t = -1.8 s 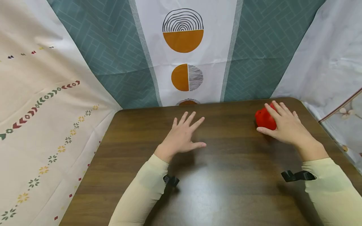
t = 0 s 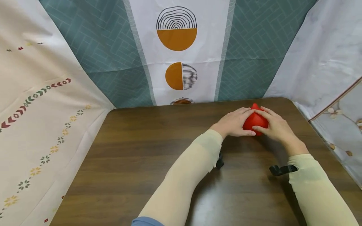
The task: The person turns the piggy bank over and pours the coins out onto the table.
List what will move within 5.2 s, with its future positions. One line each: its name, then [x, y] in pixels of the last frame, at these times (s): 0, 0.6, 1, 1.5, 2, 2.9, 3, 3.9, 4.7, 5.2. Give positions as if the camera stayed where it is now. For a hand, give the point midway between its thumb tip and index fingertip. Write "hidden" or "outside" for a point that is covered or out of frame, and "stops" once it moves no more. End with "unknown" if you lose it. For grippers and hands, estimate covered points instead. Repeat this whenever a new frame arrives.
red piggy bank: [256, 121] [253, 123] [250, 124] [242, 126] [227, 128] [200, 132] [199, 132] [199, 132] [201, 130] [204, 130]
left hand: [253, 122] [250, 123] [246, 125] [238, 127] [222, 129] [196, 133] stops
right hand: [254, 119] [252, 122] [249, 123] [241, 125] [225, 128] [198, 132] [197, 133] [197, 133] [200, 130] [201, 129]

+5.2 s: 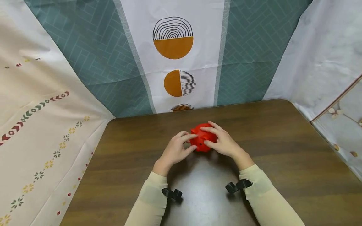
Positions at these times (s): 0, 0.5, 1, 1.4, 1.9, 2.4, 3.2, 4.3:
red piggy bank: [204, 137] [203, 135] [200, 136] [200, 136] [201, 133] [202, 135] [199, 131] [200, 129]
left hand: [195, 143] [196, 139] [196, 140] [196, 140] [196, 137] [199, 137] [194, 131] [197, 134]
right hand: [201, 136] [203, 132] [201, 135] [200, 137] [201, 133] [203, 128] [205, 122] [201, 128]

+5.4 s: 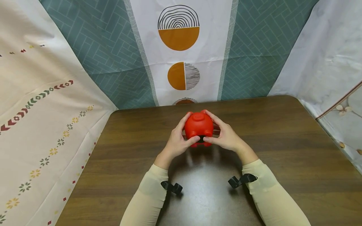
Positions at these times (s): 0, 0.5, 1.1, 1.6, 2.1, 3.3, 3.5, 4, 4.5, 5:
round black stopper: [201, 139] [202, 138] [203, 135] [201, 134] [200, 133] [199, 130] [200, 130] stops
left hand: [193, 125] [194, 125] [199, 136] [199, 134] [199, 133] [196, 131] [197, 131] stops
right hand: [203, 125] [204, 123] [204, 122] [204, 123] [202, 131] [200, 133] stops

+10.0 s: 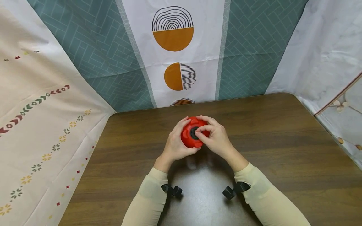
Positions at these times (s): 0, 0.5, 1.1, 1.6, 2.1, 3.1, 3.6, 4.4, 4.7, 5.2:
red piggy bank: [195, 132] [194, 132] [194, 130] [194, 131] [195, 132] [196, 132] [196, 132] [203, 132] [202, 132] [204, 134]
round black stopper: [195, 133] [196, 131] [216, 120] [230, 125] [242, 129] [252, 135] stops
right hand: [194, 133] [196, 130] [215, 120] [230, 125] [242, 129] [249, 135] [251, 126] [211, 126] [210, 127] [207, 134]

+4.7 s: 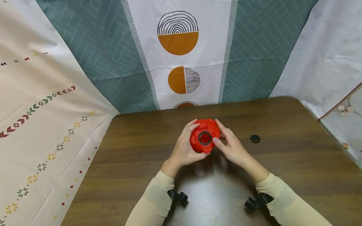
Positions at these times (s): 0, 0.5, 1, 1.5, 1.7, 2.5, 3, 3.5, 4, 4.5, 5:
right hand: [213, 131] [210, 138] [213, 138] [211, 142] [210, 143] [211, 139] [210, 140] [213, 133] [212, 135] [211, 137] [210, 141]

